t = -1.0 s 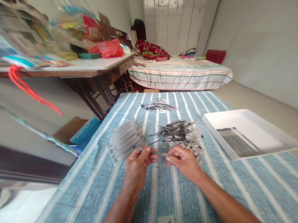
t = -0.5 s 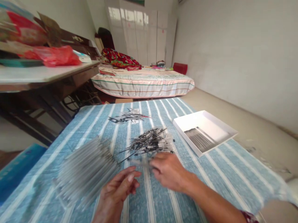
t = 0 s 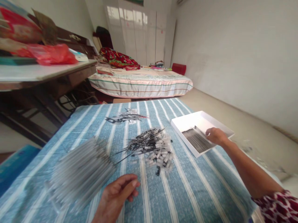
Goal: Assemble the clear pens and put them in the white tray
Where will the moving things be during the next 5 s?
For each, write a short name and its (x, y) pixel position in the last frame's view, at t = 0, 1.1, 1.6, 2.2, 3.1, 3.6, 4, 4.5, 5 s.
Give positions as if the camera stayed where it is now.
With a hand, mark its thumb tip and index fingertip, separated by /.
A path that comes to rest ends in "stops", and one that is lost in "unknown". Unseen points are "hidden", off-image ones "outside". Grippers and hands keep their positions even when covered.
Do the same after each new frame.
clear pen barrel: hidden hidden hidden (123, 179) (127, 180) (126, 181) (123, 181) (124, 182) (127, 191)
black ink refill: hidden hidden hidden hidden hidden (146, 153) (144, 164) (143, 167) (142, 174)
left hand: (138, 180)/(138, 178) (116, 181)/(117, 176) (109, 183)/(110, 187) (122, 183)/(126, 187) (130, 182)/(132, 170) (129, 183)/(132, 171) (126, 184)/(130, 172) (128, 185)/(132, 174) (133, 191)/(140, 181)
right hand: (208, 137)/(206, 136) (195, 137)/(196, 138) (156, 154)/(156, 158) (157, 166)/(158, 168) (157, 157)/(157, 154) (158, 154)/(158, 156) (157, 158)/(155, 160) (157, 159)/(155, 161) (155, 162)/(153, 163)

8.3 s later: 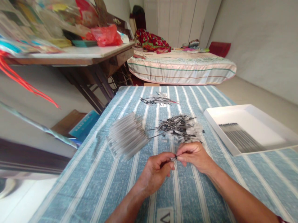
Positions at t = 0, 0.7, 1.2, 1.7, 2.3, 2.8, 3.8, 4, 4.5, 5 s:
clear pen barrel: (166, 162) (166, 163) (166, 163) (166, 163) (166, 163) (167, 164) (171, 165) (171, 164) (163, 163) (160, 157)
small black pen end plug: (176, 157) (174, 158) (174, 158) (175, 159) (174, 159) (175, 160) hidden hidden (163, 142) (153, 138)
left hand: (174, 164)/(178, 161) (174, 166)/(175, 165) (174, 167)/(175, 166) (174, 166)/(175, 166) (173, 167)/(175, 167) (173, 167)/(175, 168) (172, 169)/(170, 175) (172, 172)/(169, 177) (170, 158)/(166, 159) (166, 151)/(162, 154)
right hand: (178, 159)/(178, 158) (174, 162)/(174, 161) (174, 158)/(182, 168) (175, 160)/(179, 166) (174, 160)/(179, 165) (175, 160)/(181, 165) (177, 158)/(183, 165) (177, 158)/(183, 164) (195, 133)/(195, 135) (194, 148)/(193, 151)

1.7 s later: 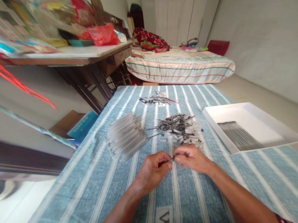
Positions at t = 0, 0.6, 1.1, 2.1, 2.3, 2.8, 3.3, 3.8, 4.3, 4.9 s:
clear pen barrel: (165, 162) (165, 162) (165, 164) (169, 165) (170, 164) (161, 163) (158, 157) (158, 154) stops
small black pen end plug: (173, 158) (173, 158) (174, 159) hidden hidden (161, 142) (151, 138) (149, 137) stops
left hand: (172, 165)/(173, 165) (172, 166)/(173, 167) (172, 166)/(173, 168) (171, 168)/(169, 175) (171, 171)/(168, 177) (168, 158)/(165, 159) (164, 150)/(161, 154) stops
right hand: (173, 159)/(178, 165) (173, 159)/(177, 164) (173, 159)/(179, 164) (176, 157)/(182, 164) (176, 157)/(181, 163) (193, 132)/(194, 134) (193, 147)/(192, 150) (193, 150)/(190, 151) (195, 148)/(191, 149) (196, 151)/(192, 150)

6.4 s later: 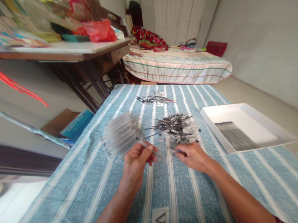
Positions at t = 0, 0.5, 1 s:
clear pen cap with black clip: (176, 151) (178, 160) (176, 159)
right hand: (178, 154)/(178, 157) (175, 161)/(176, 165) (171, 160)/(170, 161)

